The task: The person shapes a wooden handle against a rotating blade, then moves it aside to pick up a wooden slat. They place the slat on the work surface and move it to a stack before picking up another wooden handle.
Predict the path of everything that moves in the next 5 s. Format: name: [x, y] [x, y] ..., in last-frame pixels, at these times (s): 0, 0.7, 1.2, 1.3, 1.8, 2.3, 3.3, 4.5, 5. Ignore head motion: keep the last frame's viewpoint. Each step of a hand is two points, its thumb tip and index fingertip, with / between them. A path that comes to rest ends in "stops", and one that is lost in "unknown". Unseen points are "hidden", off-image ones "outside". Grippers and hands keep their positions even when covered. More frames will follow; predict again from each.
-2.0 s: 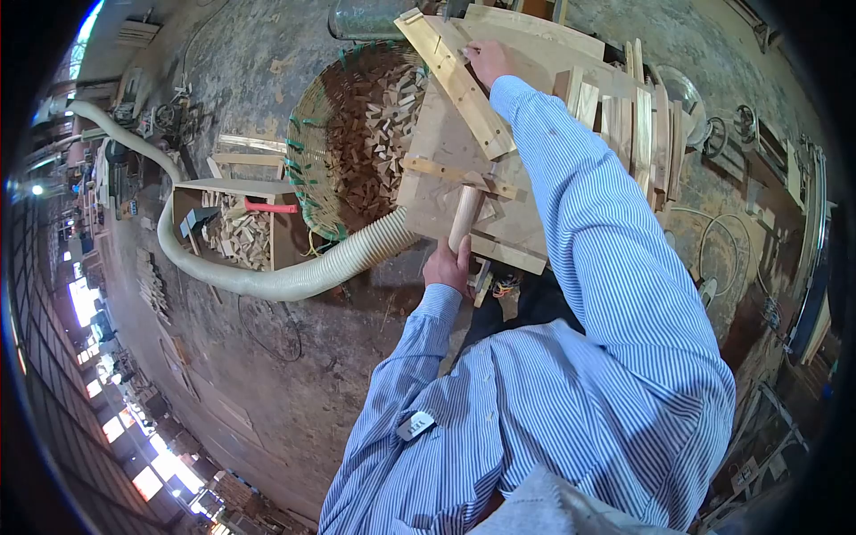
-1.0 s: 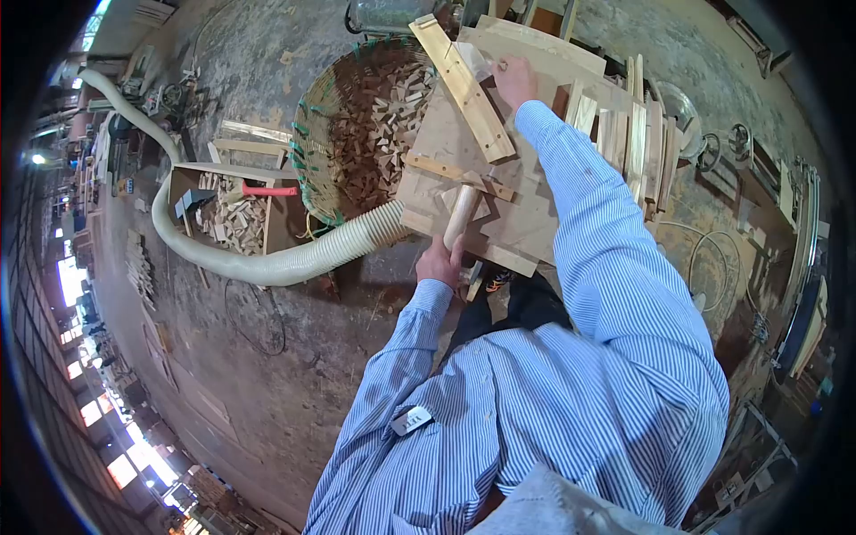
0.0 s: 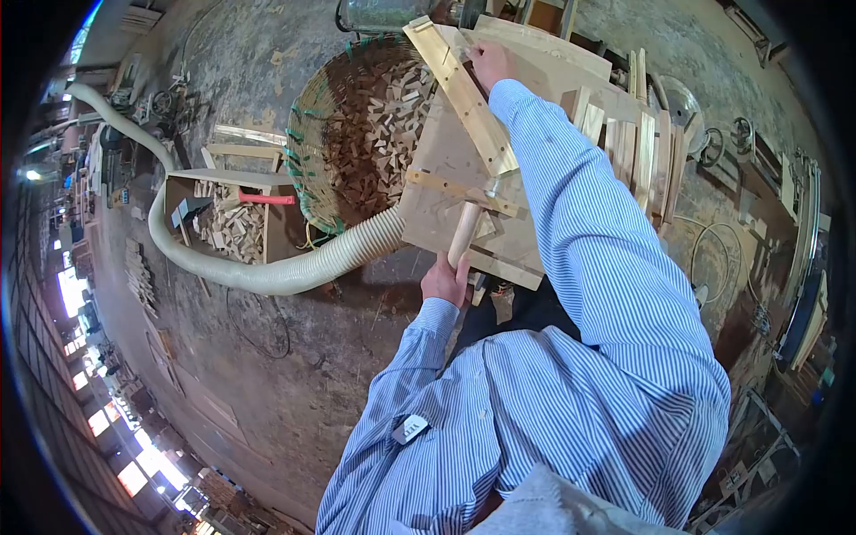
wooden saw sled with handle and angled fence: [498, 163] [509, 129] [503, 156] [502, 164] [489, 183] [495, 170] [507, 138] [487, 191] [481, 196]
short wooden piece: [460, 48] [473, 21] [473, 51] [480, 63] [451, 56] [455, 46] [479, 23] [498, 100] [493, 112]
left hand: [466, 256]/[450, 262] [479, 219]/[461, 230] [469, 246]/[452, 253] [467, 254]/[451, 261] [458, 277]/[444, 282] [463, 264]/[449, 269] [476, 226]/[459, 231] [458, 280]/[443, 281] [455, 282]/[443, 285]
right hand: [466, 50]/[470, 52] [477, 27]/[479, 25] [472, 61]/[480, 48] [484, 59]/[494, 56] [459, 61]/[461, 67] [459, 48]/[460, 52] [483, 31]/[486, 38] [499, 114]/[500, 102] [490, 118]/[493, 101]

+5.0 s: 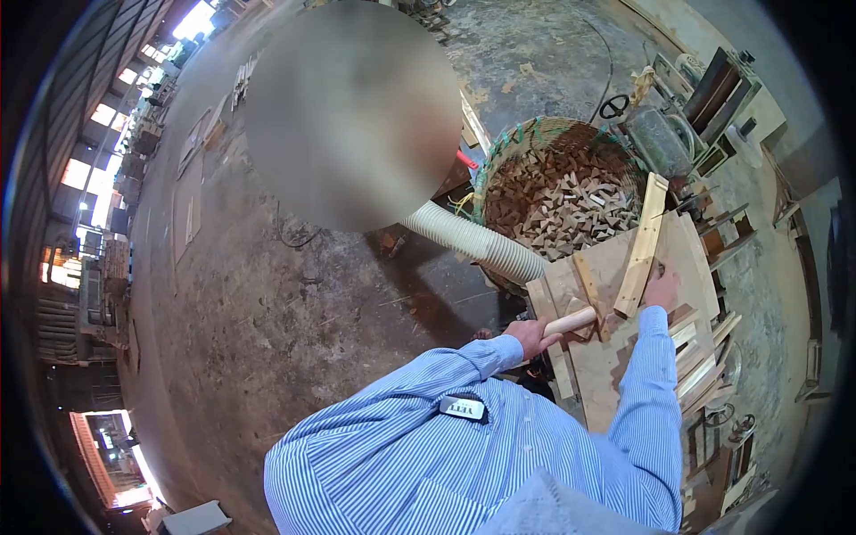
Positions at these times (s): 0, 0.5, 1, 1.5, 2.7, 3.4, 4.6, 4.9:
wooden saw sled with handle and angled fence: [626, 305] [628, 307] [627, 308] [631, 312] [627, 307] [625, 306] [652, 290] [657, 290]
tan wooden slat: [683, 320] [683, 320] [683, 320] [664, 312] [659, 256] [646, 222] [662, 204] [663, 202]
left hand: [559, 338]/[540, 332] [559, 339]/[541, 330] [559, 339]/[539, 331] [562, 338]/[541, 329] [559, 335]/[541, 328] [564, 336]/[544, 331] [600, 318]/[583, 309] [604, 317]/[586, 307]
right hand: [657, 270]/[666, 263] [572, 223]/[589, 203] [610, 334]/[625, 325] [633, 344]/[646, 344] [661, 284]/[674, 285] [661, 246]/[666, 246] [687, 230]/[688, 232] [689, 233]/[691, 233]

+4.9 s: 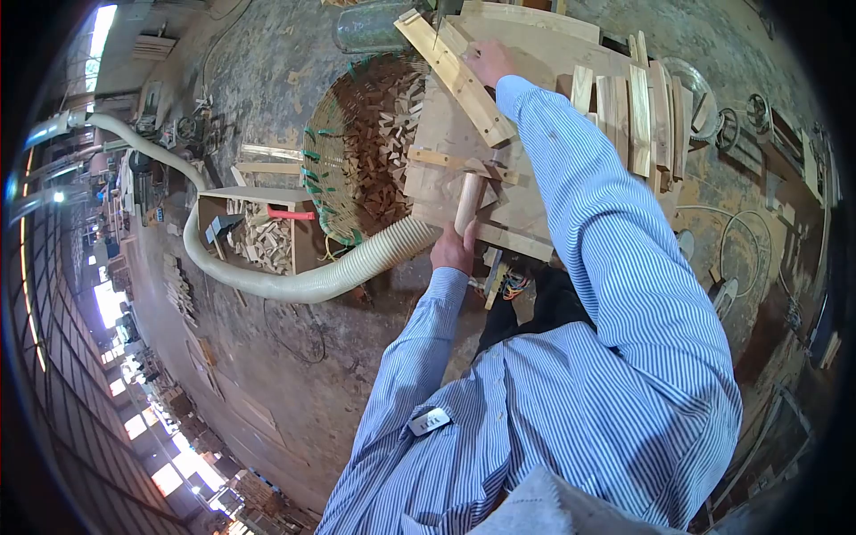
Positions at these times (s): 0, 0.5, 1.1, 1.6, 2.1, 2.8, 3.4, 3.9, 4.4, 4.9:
wooden saw sled with handle and angled fence: [499, 136] [494, 166] [486, 181] [494, 153] [500, 134] [491, 170] [490, 170] [496, 143] [497, 140] [491, 169]
tan wooden slat: [456, 41] [461, 76] [439, 74] [447, 50] [456, 40] [455, 81] [443, 62] [449, 40] [458, 44] [453, 74]
left hand: [474, 224]/[456, 230] [465, 254]/[450, 259] [461, 269]/[447, 276] [469, 242]/[454, 249] [473, 222]/[457, 229] [464, 260]/[449, 265] [465, 258]/[450, 264] [472, 231]/[456, 238] [472, 229]/[455, 236] [465, 260]/[449, 265]
right hand: [464, 55]/[470, 51] [478, 87]/[487, 81] [453, 88]/[460, 87] [457, 61]/[463, 63] [464, 50]/[468, 49] [468, 94]/[474, 93] [451, 74]/[457, 75] [457, 50]/[461, 52] [465, 51]/[468, 49] [464, 80]/[474, 78]

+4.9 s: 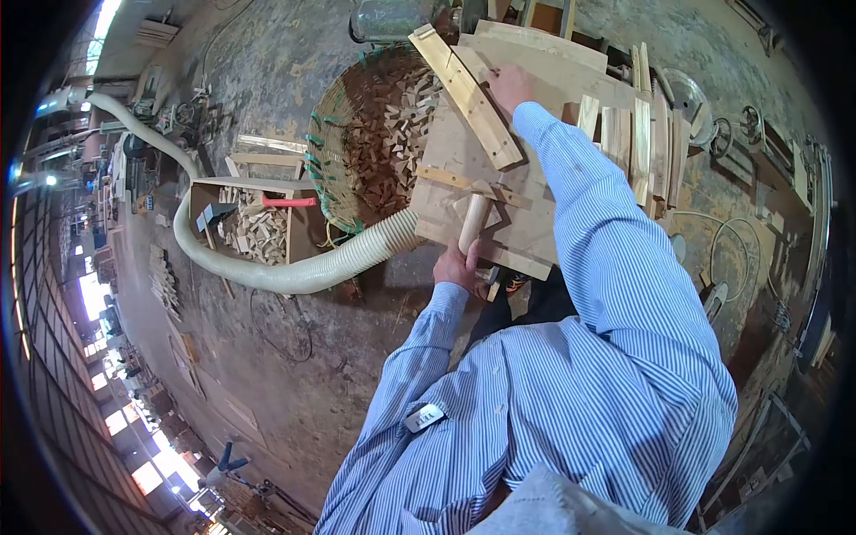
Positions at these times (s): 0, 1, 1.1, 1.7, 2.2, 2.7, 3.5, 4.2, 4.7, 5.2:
wooden saw sled with handle and angled fence: [506, 156] [507, 140] [508, 135] [511, 130] [504, 161] [498, 169] [509, 139] [509, 136] [505, 156] [500, 166]
tan wooden slat: [475, 64] [463, 37] [464, 33] [475, 34] [477, 61] [452, 55] [459, 27] [475, 26] [464, 42] [312, 144]
left hand: [477, 243]/[460, 250] [482, 225]/[466, 234] [484, 219]/[467, 227] [486, 214]/[468, 224] [476, 247]/[460, 255] [473, 257]/[456, 264] [483, 222]/[467, 230] [484, 219]/[467, 227] [476, 244]/[461, 245] [471, 262]/[456, 263]
right hand: [485, 71]/[493, 71] [471, 40]/[478, 43] [472, 36]/[479, 38] [483, 36]/[485, 35] [475, 64]/[483, 64] [458, 58]/[463, 61] [466, 30]/[468, 32] [478, 32]/[481, 36] [465, 50]/[477, 51] [365, 157]/[363, 136]

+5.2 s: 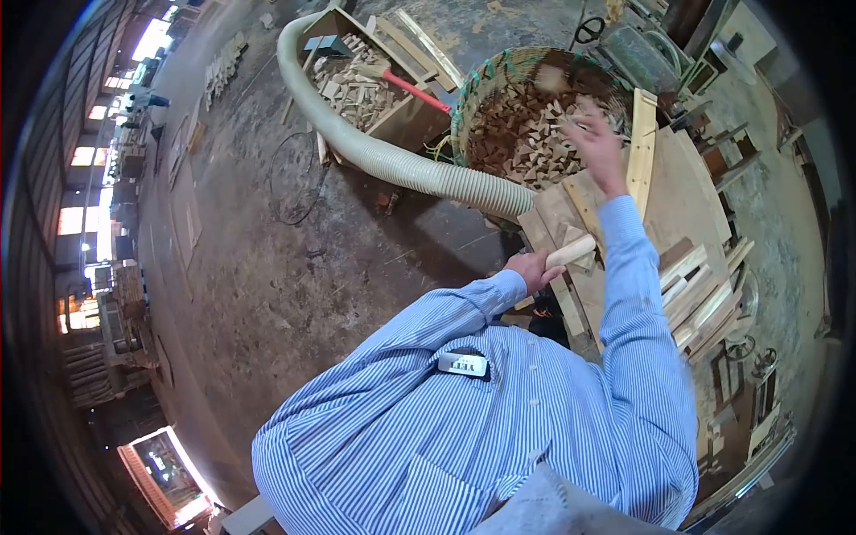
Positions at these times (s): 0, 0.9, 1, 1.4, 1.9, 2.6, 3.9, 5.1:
pale wooden slat: [682, 263] [682, 263] [682, 263] [671, 233] [648, 198] [641, 157] [658, 131] [649, 154]
left hand: [562, 271]/[543, 261] [562, 272]/[541, 262] [562, 272]/[541, 264] [562, 272]/[540, 263] [562, 271]/[541, 263] [559, 270]/[540, 263] [590, 253]/[570, 247] [568, 263]/[550, 256]
right hand: [582, 132]/[588, 117] [652, 274]/[661, 268] [646, 265]/[653, 257] [659, 258]/[675, 257] [650, 234]/[657, 234] [658, 186]/[659, 189] [676, 151]/[678, 152] [668, 179]/[672, 178]

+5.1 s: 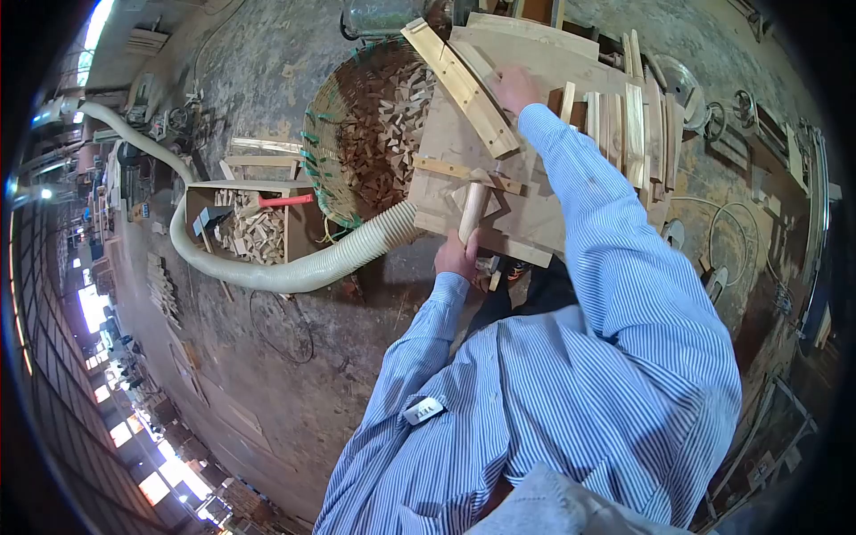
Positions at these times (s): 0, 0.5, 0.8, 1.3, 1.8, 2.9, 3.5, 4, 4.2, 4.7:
wooden saw sled with handle and angled fence: [503, 146] [500, 153] [503, 142] [508, 113] [509, 120] [504, 142] [509, 111] [508, 127] [504, 138] [501, 148]
pale wooden slat: [477, 64] [454, 52] [457, 41] [465, 21] [484, 25] [454, 37] [463, 16] [478, 33] [475, 43] [452, 41]
left hand: [476, 233]/[460, 240] [475, 239]/[459, 246] [479, 226]/[462, 233] [488, 193]/[470, 202] [484, 204]/[468, 211] [479, 226]/[463, 235] [487, 194]/[470, 203] [482, 211]/[466, 222] [480, 223]/[463, 233] [476, 233]/[461, 241]
right hand: [487, 79]/[492, 73] [465, 67]/[470, 61] [467, 54]/[471, 49] [472, 30]/[477, 28] [488, 39]/[493, 32] [467, 47]/[471, 47] [473, 26]/[476, 25] [484, 44]/[491, 37] [482, 54]/[489, 55] [460, 46]/[465, 48]

